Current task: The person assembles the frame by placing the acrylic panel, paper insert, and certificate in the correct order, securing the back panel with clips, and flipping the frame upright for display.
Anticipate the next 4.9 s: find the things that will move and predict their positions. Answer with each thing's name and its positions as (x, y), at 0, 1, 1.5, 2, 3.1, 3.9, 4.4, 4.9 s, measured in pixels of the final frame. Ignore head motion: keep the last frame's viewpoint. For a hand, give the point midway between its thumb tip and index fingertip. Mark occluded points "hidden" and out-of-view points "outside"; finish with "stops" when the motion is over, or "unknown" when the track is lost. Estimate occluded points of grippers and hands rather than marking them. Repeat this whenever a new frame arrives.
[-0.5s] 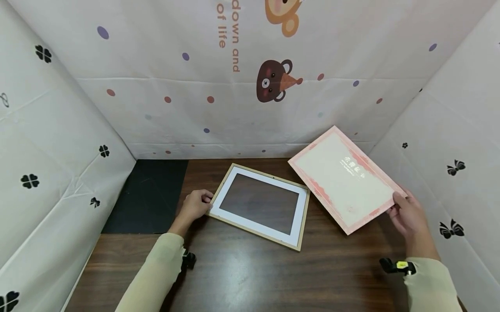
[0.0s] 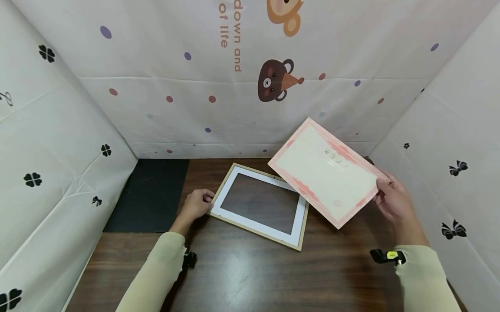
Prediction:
pink-bordered certificate: (326, 172) (298, 162) (286, 160) (277, 160) (261, 191) (262, 204) stops
right hand: (380, 173) (343, 153) (328, 148) (317, 150) (300, 192) (290, 230) (291, 225) (293, 226)

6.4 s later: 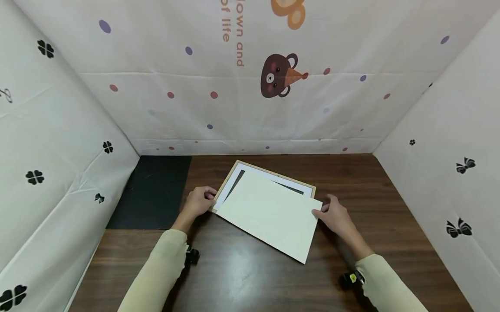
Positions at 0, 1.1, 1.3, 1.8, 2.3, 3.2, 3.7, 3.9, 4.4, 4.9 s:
pink-bordered certificate: (270, 213) (276, 195) (273, 194) (265, 200) stops
right hand: (324, 205) (320, 193) (317, 191) (311, 191) (312, 193) (309, 193) (297, 198) (294, 203) (293, 202) (300, 194)

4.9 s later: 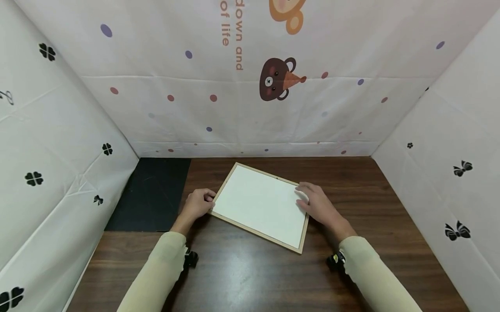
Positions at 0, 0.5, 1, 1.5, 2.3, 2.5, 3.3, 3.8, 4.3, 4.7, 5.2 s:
left hand: (215, 201) (213, 204) (213, 203) (221, 190) (223, 184) (222, 185) (234, 207) (234, 193) (235, 188) (234, 189) (199, 185)
right hand: (299, 197) (309, 188) (313, 194) (321, 209) (316, 224) (309, 209) (289, 184) (296, 190) stops

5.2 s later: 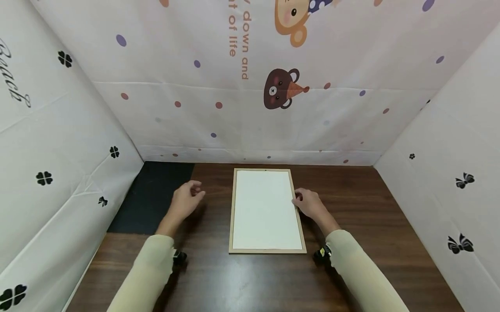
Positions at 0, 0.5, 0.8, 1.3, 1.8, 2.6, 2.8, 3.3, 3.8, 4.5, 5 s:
black back panel: (154, 197) (154, 197) (154, 197) (155, 197) (161, 197) (164, 199) (165, 200) (166, 199) (166, 200) (189, 201) (212, 202)
left hand: (202, 189) (155, 194) (139, 200) (136, 207) (133, 209) (134, 211) (137, 213) (136, 208) (131, 203) (160, 202) (183, 200)

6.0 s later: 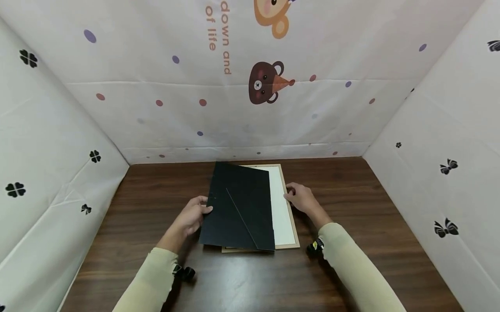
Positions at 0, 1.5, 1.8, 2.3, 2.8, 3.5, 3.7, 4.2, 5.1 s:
black back panel: (240, 206) (255, 203) stops
left hand: (213, 206) (232, 208) (232, 212) (231, 204) (228, 203) (224, 202) stops

